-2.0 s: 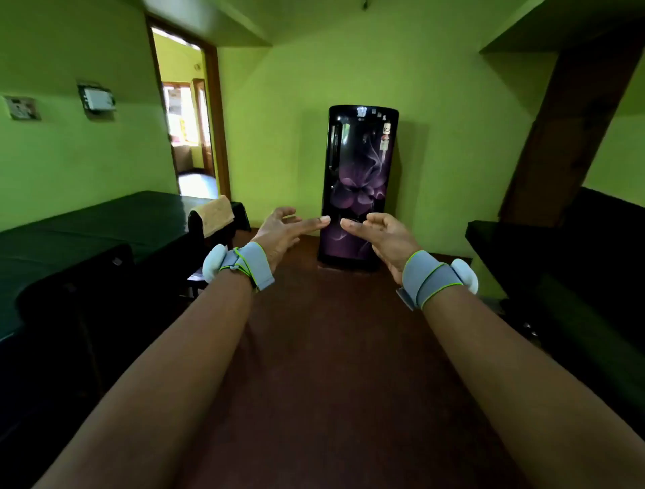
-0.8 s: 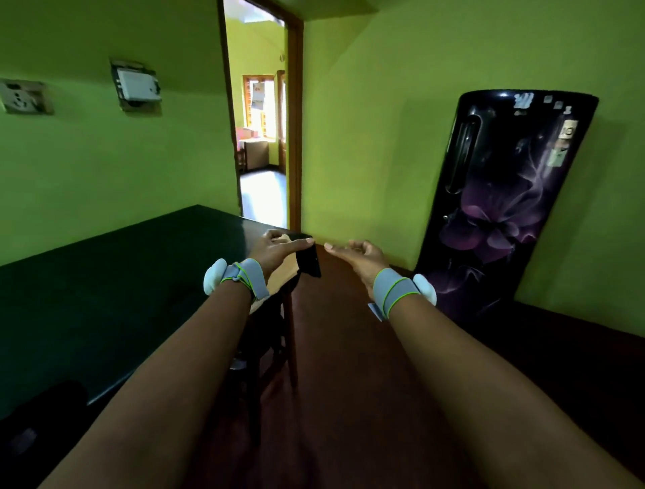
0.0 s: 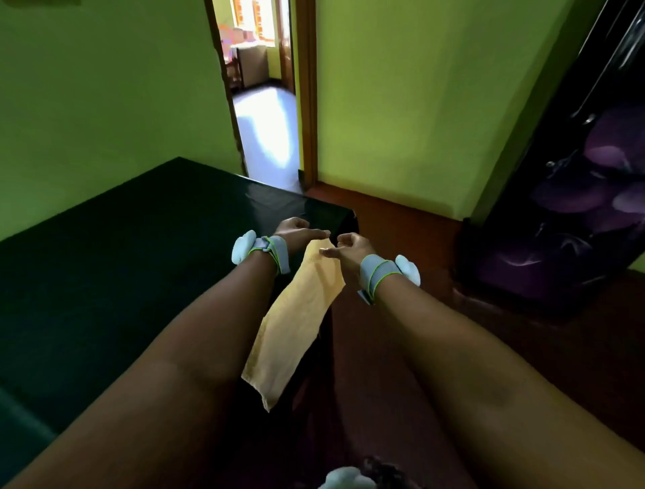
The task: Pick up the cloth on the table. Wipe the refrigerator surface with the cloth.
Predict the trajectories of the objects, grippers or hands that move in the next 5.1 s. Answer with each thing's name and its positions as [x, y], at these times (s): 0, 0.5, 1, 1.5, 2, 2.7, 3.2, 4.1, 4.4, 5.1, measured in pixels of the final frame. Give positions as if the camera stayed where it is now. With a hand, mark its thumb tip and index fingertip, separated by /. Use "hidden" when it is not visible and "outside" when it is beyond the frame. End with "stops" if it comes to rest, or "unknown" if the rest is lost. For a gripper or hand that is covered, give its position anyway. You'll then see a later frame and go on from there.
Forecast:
light orange cloth: [296, 315] [298, 311] [354, 270] [545, 233] outside outside outside outside outside outside
left hand: [330, 231]/[311, 227] [323, 242]/[322, 239] [390, 196]/[373, 199] [580, 178]/[561, 184] outside outside outside outside outside outside
right hand: [316, 249]/[334, 240] [317, 247]/[324, 245] [375, 193]/[380, 193] [582, 188]/[575, 193] outside outside outside outside outside outside

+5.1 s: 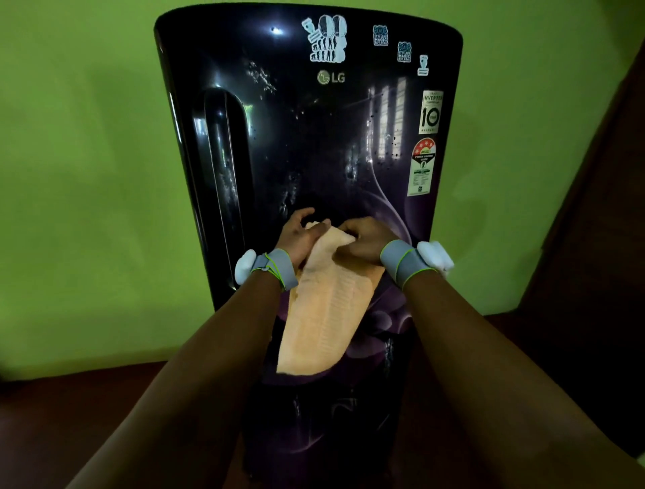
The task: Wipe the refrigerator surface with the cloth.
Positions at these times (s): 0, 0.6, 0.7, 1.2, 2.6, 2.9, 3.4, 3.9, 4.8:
light orange cloth: [326, 299] [341, 239] [339, 244] [327, 231] [272, 79] [273, 84] [301, 86] [283, 70] [371, 86]
left hand: [328, 221]/[316, 211] [323, 201]/[321, 224] [316, 186]/[331, 215] [321, 192]/[307, 191] [225, 49]/[226, 5] [227, 50]/[224, 3] [223, 47]/[223, 6] [227, 49]/[223, 5] [306, 49]/[299, 11]
right hand: [335, 252]/[336, 238] [369, 218]/[364, 217] [357, 226]/[357, 229] [339, 206]/[322, 217] [255, 88]/[253, 52] [251, 98]/[248, 62] [286, 79]/[291, 39] [266, 74]/[268, 33] [361, 94]/[366, 59]

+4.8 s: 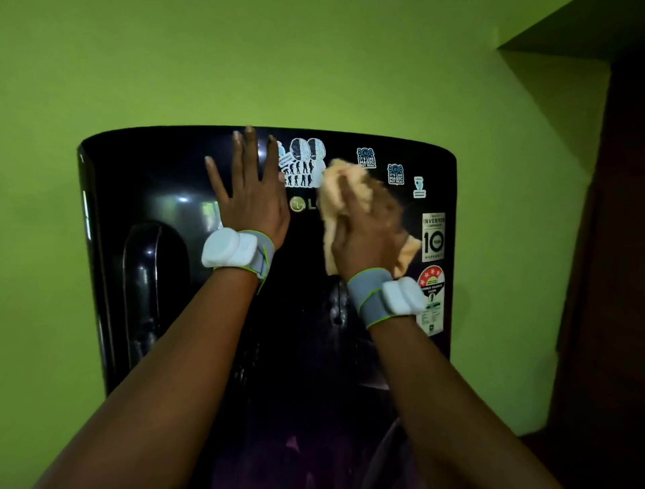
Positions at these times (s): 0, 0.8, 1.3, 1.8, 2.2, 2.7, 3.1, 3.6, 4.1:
light orange cloth: [360, 214] [403, 241] [404, 239] [439, 244] [421, 275] [382, 282] [370, 279] [373, 271] [328, 282]
left hand: [275, 175]/[266, 135] [333, 183]/[328, 147] [351, 186]/[346, 148] [391, 200]/[387, 165] [364, 212]/[364, 173] [324, 215]/[321, 176] [304, 218]/[299, 178] [296, 226]/[290, 185] [278, 225]/[277, 184]
right hand: [348, 223]/[351, 184] [376, 251]/[379, 210] [386, 248]/[384, 208] [429, 251]/[434, 219] [397, 283]/[401, 246] [364, 293]/[357, 256] [355, 288]/[352, 251] [346, 282]/[346, 243] [304, 299]/[296, 258]

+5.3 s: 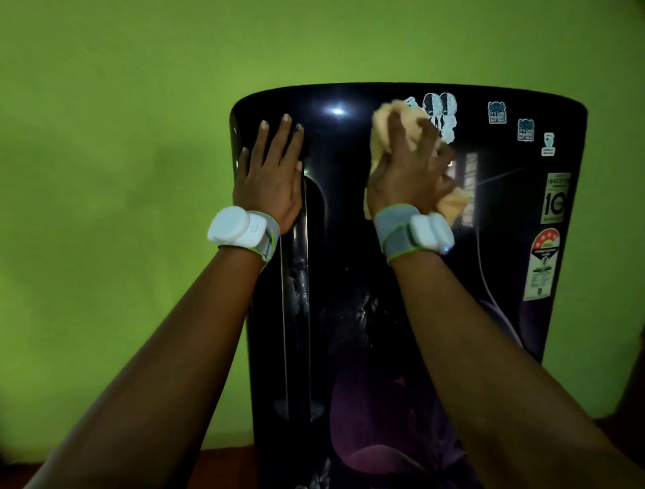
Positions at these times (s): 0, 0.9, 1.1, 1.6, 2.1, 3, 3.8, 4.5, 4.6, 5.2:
light orange cloth: [407, 159] [326, 122] [293, 128] [298, 120] [297, 266] [295, 262] [301, 233] [293, 258] [295, 276] [297, 283]
left hand: [293, 162]/[296, 124] [265, 160]/[246, 124] [263, 158]/[246, 126] [250, 176]/[233, 153] [274, 214]/[249, 191] [279, 249]/[249, 217] [276, 244]/[245, 215] [271, 255]/[250, 233] [271, 261]/[250, 236] [278, 296]/[265, 270]
right hand: [389, 157]/[398, 107] [295, 129]/[289, 80] [273, 138]/[259, 90] [276, 122]/[258, 86] [278, 303]/[269, 260] [274, 285]/[272, 240] [279, 232]/[285, 187] [281, 276]/[273, 231] [281, 291]/[274, 249] [286, 302]/[274, 257]

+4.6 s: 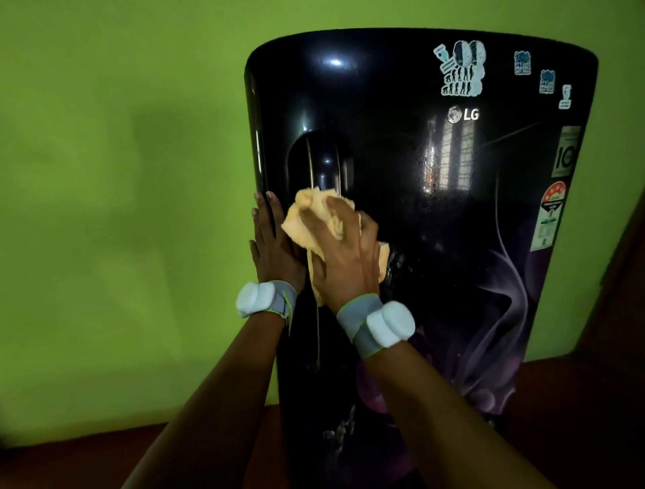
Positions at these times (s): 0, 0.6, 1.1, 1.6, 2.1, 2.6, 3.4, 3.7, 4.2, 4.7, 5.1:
light orange cloth: [329, 236] [330, 242] [418, 191] [414, 218] [407, 203] [411, 221] [513, 249] [541, 245] [532, 265] [524, 271] [461, 258]
left hand: [302, 222]/[271, 200] [305, 258]/[287, 234] [352, 168]/[317, 142] [341, 194]/[338, 155] [333, 199]/[335, 156] [346, 195]/[341, 159] [471, 201]/[467, 162] [475, 205]/[471, 168] [506, 211]/[503, 176] [500, 223]/[497, 188] [423, 221]/[415, 188]
right hand: [315, 251]/[306, 210] [319, 263]/[307, 217] [389, 212]/[387, 160] [386, 232]/[385, 186] [383, 233]/[371, 189] [387, 239]/[377, 195] [486, 262]/[491, 221] [517, 254]/[521, 217] [502, 279]/[508, 239] [501, 282]/[504, 245] [418, 271]/[411, 239]

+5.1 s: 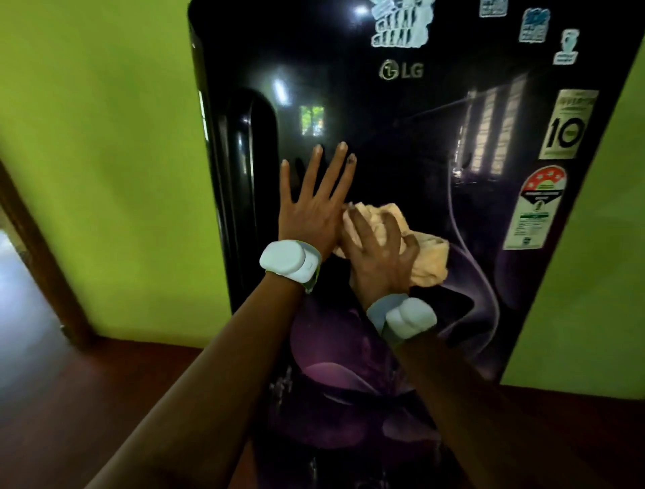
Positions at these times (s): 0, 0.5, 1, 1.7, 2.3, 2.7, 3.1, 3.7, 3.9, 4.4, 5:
light orange cloth: [391, 240] [352, 245] [342, 291] [332, 240] [296, 321] [287, 306] [299, 305] [284, 336] [271, 335] [294, 345] [291, 339]
left hand: [339, 192]/[337, 154] [259, 209]/[265, 168] [257, 216]/[263, 173] [304, 201]/[315, 189] [302, 208]/[319, 199] [297, 206]/[301, 215] [270, 189]/[273, 191] [283, 194]/[296, 188] [280, 216]/[298, 217] [298, 227]/[304, 221] [315, 202]/[310, 202]
right hand: [343, 246]/[333, 211] [324, 264]/[303, 228] [320, 306]/[305, 293] [316, 227]/[355, 177] [311, 226]/[310, 202] [323, 224]/[321, 215] [350, 221]/[339, 227] [337, 264]/[329, 261] [304, 268]/[286, 276] [322, 234]/[302, 227] [328, 208]/[343, 204]

